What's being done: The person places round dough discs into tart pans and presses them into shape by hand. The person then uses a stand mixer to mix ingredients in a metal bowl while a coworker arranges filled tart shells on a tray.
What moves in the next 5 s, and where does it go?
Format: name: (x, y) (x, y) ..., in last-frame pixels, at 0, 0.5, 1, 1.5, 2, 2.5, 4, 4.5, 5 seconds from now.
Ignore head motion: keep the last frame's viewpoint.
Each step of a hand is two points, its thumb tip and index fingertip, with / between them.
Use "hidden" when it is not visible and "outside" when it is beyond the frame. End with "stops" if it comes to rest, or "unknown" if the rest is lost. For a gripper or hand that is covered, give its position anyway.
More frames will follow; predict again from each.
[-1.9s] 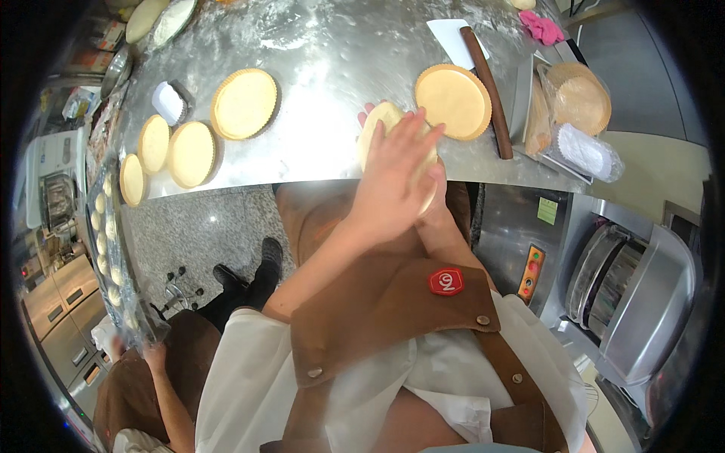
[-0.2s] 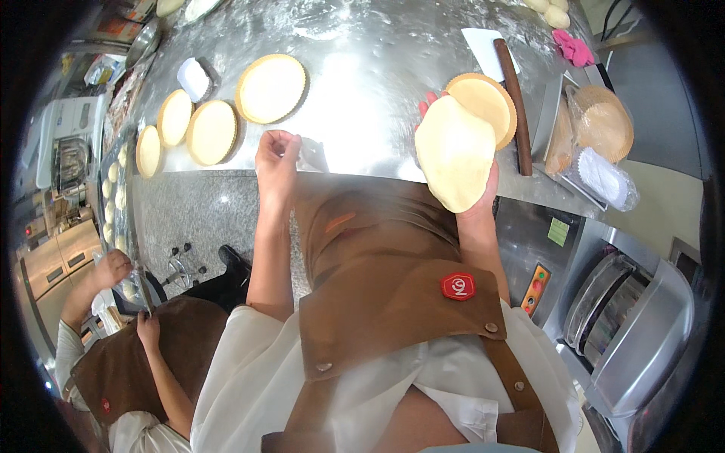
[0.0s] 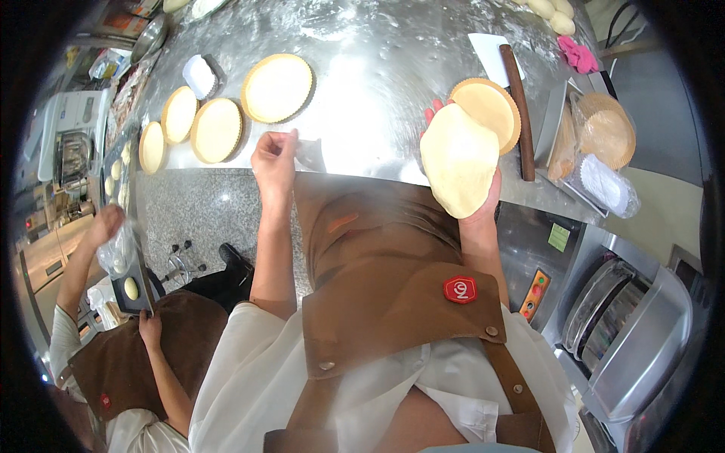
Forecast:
flat round dough disc: (459, 160) (375, 173) (345, 171) (318, 173) (309, 175) (311, 169) (332, 121) (359, 124) (382, 130)
tan fluted tart pan: (491, 112) (491, 112) (491, 112) (480, 121) (365, 111) (367, 104) stops
left hand: (291, 135)/(293, 138) (363, 131)/(415, 127) (324, 138)/(370, 125) (297, 151)/(325, 126) (280, 154)/(308, 123) (280, 143)/(311, 108) (289, 103)/(313, 72) (315, 103)/(314, 71) (338, 112)/(373, 94)
right hand: (491, 134)/(451, 105) (349, 196)/(341, 136) (521, 26)/(551, 27) (451, 138)/(461, 128) (380, 138)/(378, 108) outside (383, 142)/(373, 143) (401, 122)/(395, 121) (424, 101)/(419, 100)

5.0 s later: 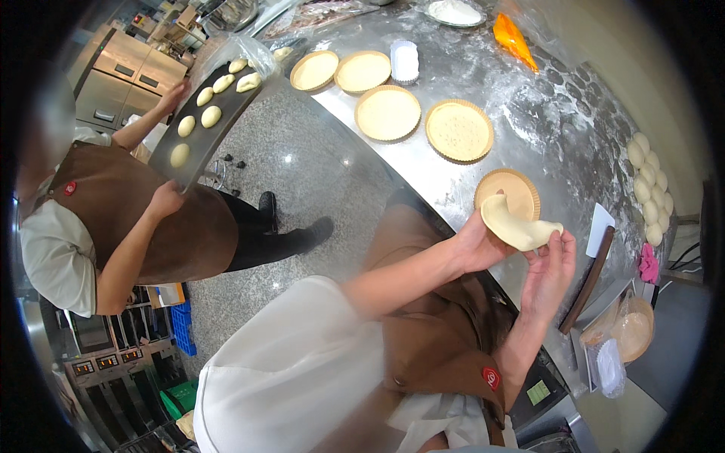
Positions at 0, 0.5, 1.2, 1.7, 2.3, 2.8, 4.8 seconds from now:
flat round dough disc: (518, 229) (504, 218) (467, 204) (471, 207) (471, 207) hidden (464, 205)
left hand: (500, 191)/(527, 200) (479, 175)/(519, 177) (446, 167)/(479, 175) (451, 168)/(479, 183) (451, 173)/(484, 177) unknown
right hand: (560, 233)/(555, 229) (530, 249)/(526, 245) (525, 226)/(541, 212) (637, 207)/(654, 212) (529, 93)/(517, 49) (619, 200)/(623, 193) unknown

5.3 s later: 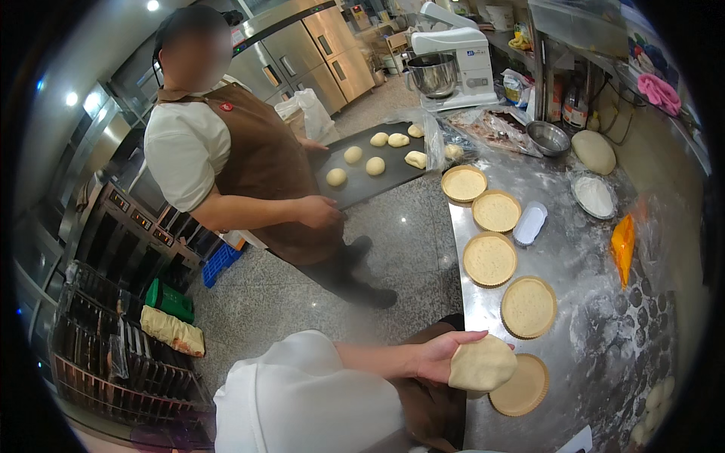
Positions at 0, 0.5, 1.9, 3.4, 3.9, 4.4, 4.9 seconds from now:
flat round dough disc: (483, 364) (483, 365) (403, 288) (468, 325) (369, 279) (337, 280) (387, 270)
clump of dough balls: hidden hidden hidden hidden (467, 87) (364, 180) (364, 180)

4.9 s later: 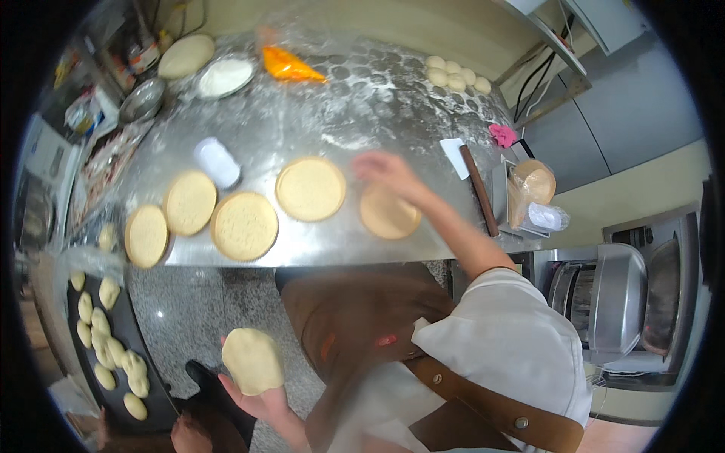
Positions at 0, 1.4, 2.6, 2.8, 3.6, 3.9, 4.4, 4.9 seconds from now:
flat round dough disc: (253, 360) (288, 347) (361, 244) (376, 218) (391, 205) (394, 207) (392, 216) (391, 218)
tan fluted tart pan: (390, 212) (390, 212) (390, 212) (390, 212) (390, 212) (390, 212) (397, 221) (401, 221)
clump of dough balls: (446, 78) (303, 111) (336, 117) stops
left hand: (220, 375)/(224, 341) (250, 364)/(261, 319) (326, 231)/(353, 205) (353, 203)/(374, 184) (395, 196)/(379, 180) (404, 203)/(380, 183) (399, 221)/(372, 196) (399, 224)/(370, 207)
right hand: (362, 171)/(355, 165) (330, 93)/(318, 81) (401, 142)/(398, 139) (406, 196)/(385, 205) (406, 204)/(405, 200) (413, 204)/(409, 197) (410, 212)/(407, 205) (412, 215)/(415, 205)

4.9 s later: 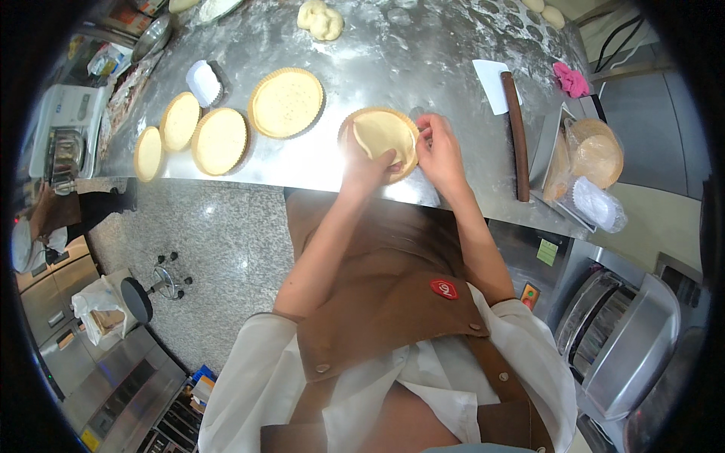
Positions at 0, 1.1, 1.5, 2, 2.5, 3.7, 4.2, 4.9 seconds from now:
flat round dough disc: (383, 139) (362, 151) (360, 150) (357, 150) (359, 150) (347, 157) (348, 159) (359, 158)
tan fluted tart pan: (381, 145) (360, 154) (360, 153) (357, 154) (358, 154) (345, 154) (344, 157) (355, 159)
left hand: (391, 149)/(363, 123) (346, 158)/(321, 121) (338, 154)/(319, 125) (331, 157)/(328, 125) (344, 178)/(336, 154) (325, 145)/(319, 128) (322, 145)/(320, 139) (334, 136)/(327, 127)
right hand: (412, 140)/(418, 128) (390, 172)/(391, 167) (372, 177)/(374, 169) (380, 182)/(371, 181) (385, 183)/(371, 184) (349, 129)/(341, 120) (342, 123)/(344, 119) (361, 119)/(366, 112)

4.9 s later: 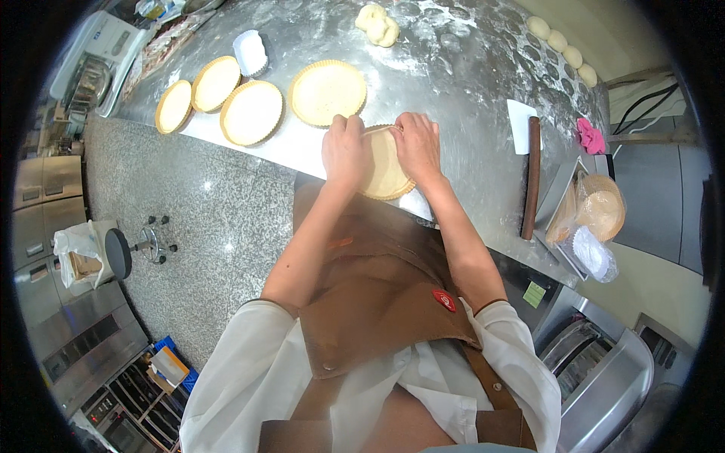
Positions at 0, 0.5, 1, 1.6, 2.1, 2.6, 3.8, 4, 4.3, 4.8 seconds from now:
flat round dough disc: (383, 164) (394, 173) (400, 178) (404, 181) (410, 177) (408, 179) (400, 186) stops
tan fluted tart pan: (383, 163) (393, 173) (400, 178) (404, 182) (410, 180) (407, 180) (400, 185) stops
left hand: (365, 137)/(360, 127) (390, 138)/(386, 141) (397, 141)/(396, 148) (402, 144)/(398, 150) (386, 145)/(387, 144) (390, 154)/(383, 149) (394, 152)/(392, 144) stops
right hand: (395, 128)/(401, 122) (416, 145)/(407, 144) (418, 153)/(412, 148) (425, 147)/(416, 153) (432, 145)/(420, 147) (432, 149)/(422, 156) (414, 153)/(406, 147) (410, 150)/(408, 143) (410, 145)/(415, 140) (411, 148)/(416, 147)

